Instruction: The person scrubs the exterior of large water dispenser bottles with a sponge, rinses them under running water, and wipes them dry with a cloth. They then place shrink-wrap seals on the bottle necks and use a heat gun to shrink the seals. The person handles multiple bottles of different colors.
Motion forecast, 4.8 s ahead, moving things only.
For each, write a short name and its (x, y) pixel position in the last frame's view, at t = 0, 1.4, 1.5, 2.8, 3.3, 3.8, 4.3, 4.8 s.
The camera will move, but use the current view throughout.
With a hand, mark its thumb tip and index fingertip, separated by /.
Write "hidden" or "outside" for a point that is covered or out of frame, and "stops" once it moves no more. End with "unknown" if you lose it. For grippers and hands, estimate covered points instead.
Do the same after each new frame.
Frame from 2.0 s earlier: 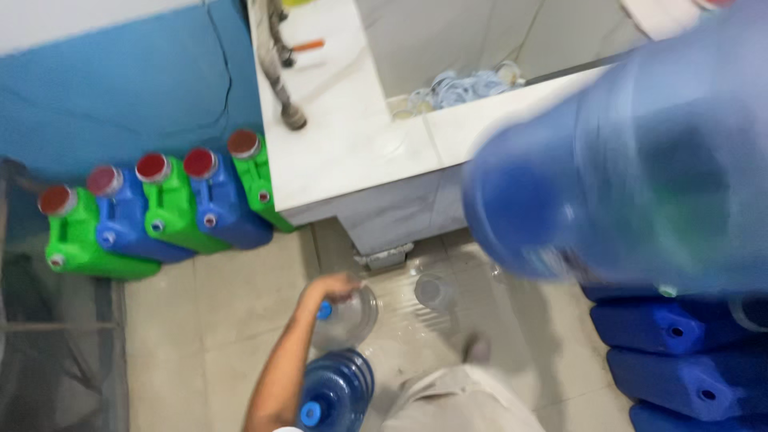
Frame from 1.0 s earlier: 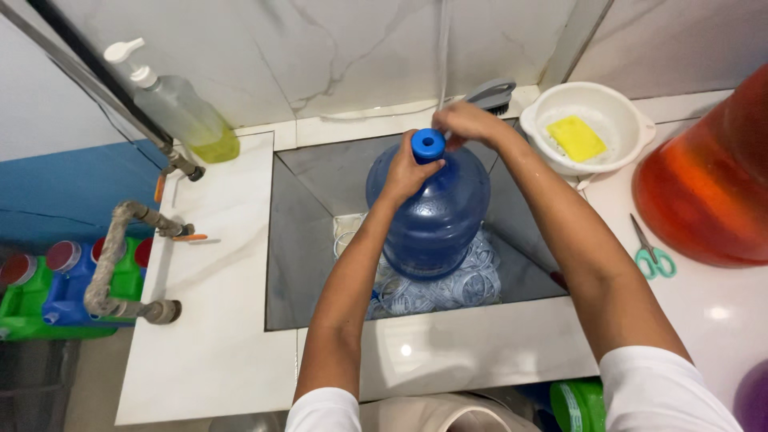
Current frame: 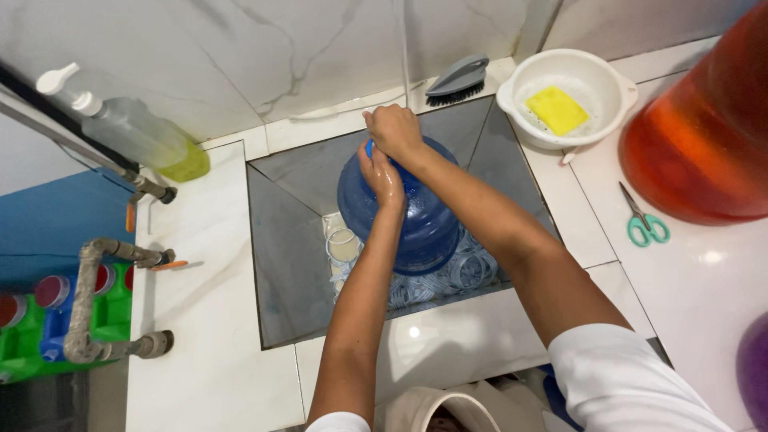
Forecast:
large blue water bottle: (402, 210) (457, 226) (457, 224) (460, 225) (464, 224) (430, 201) (426, 194) (424, 196)
blue bottle cap: (371, 148) (516, 207) (519, 208) (522, 207) (524, 206) (587, 211) (659, 217) (659, 217)
teal-handled scissors: (641, 220) (536, 228) (537, 230) (553, 229) (561, 236) (635, 214) (659, 246) (659, 246)
yellow sponge: (557, 110) (557, 110) (557, 110) (557, 110) (557, 110) (557, 110) (537, 104) (422, 99)
left hand: (376, 141)/(376, 136) (522, 178)/(510, 188) (522, 176)/(511, 186) (524, 177)/(516, 193) (513, 156)/(523, 187) (424, 135)/(443, 125) (410, 119)/(423, 113) (392, 103)/(396, 99)
right hand: (360, 109)/(379, 124) (526, 197)/(516, 212) (532, 180)/(520, 212) (529, 172)/(535, 210) (528, 193)/(533, 210) (614, 214)/(634, 211) (531, 103)/(535, 75) (400, 88)/(396, 103)

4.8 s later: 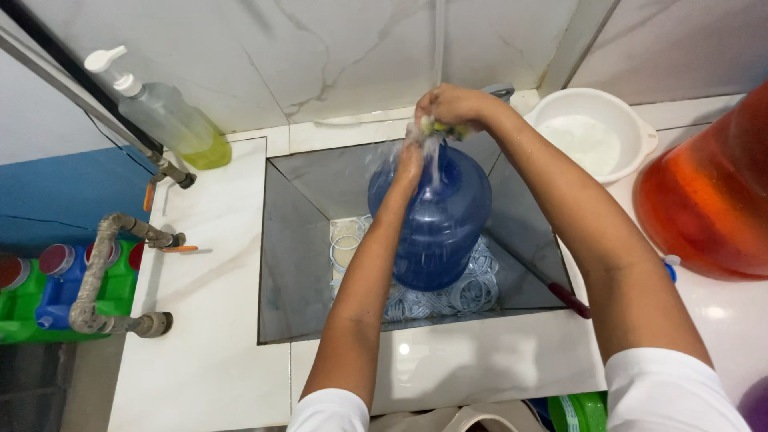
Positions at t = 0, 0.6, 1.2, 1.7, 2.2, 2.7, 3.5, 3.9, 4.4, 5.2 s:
large blue water bottle: (432, 218) (434, 216) (431, 215) (428, 216) (410, 225) (401, 228) (396, 228) (400, 225) (404, 223) (389, 223)
yellow sponge: (442, 126) (423, 116) (426, 125) (423, 116) (431, 177) (415, 172) (422, 179) (432, 184) (441, 180) (424, 266)
left hand: (412, 125)/(416, 121) (425, 124)/(430, 128) (418, 128)/(432, 130) (412, 133)/(417, 128) (419, 169)/(408, 155) (393, 163)/(383, 151) (359, 188)/(347, 178) (368, 190)/(349, 170) (376, 186)/(359, 171) (346, 163)/(341, 170)
right hand: (422, 113)/(416, 126) (429, 120)/(411, 104) (400, 109)/(421, 118) (419, 94)/(425, 95) (429, 200)/(427, 184) (415, 203)/(416, 190) (433, 197)/(421, 195) (437, 203)/(420, 214) (443, 202)/(431, 208) (443, 242)/(432, 250)

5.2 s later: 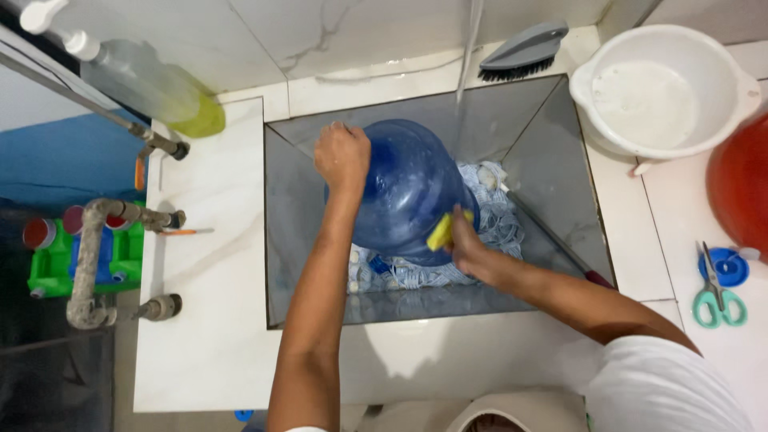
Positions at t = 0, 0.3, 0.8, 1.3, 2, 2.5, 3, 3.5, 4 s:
large blue water bottle: (402, 194) (432, 202) (431, 185) (444, 205) (434, 200) (444, 184) (452, 183) (453, 177) (443, 181)
yellow sponge: (440, 233) (410, 121) (414, 120) (418, 118) (439, 115) (444, 82) (515, 90) (577, 96) (634, 102)
left hand: (352, 126)/(347, 134) (433, 148)/(430, 142) (433, 96)/(423, 100) (459, 163)/(453, 157) (425, 126)/(424, 122) (429, 86)/(441, 75) (439, 86)/(453, 79) (447, 81)/(459, 83) (440, 107)/(421, 84)
right hand: (462, 208)/(450, 214) (426, 135)/(418, 117) (414, 205)/(415, 195) (426, 116)/(422, 104) (434, 119)/(436, 99) (449, 59)/(441, 74) (420, 60)/(435, 69) (594, 53)/(598, 36) (455, 60)/(448, 78)

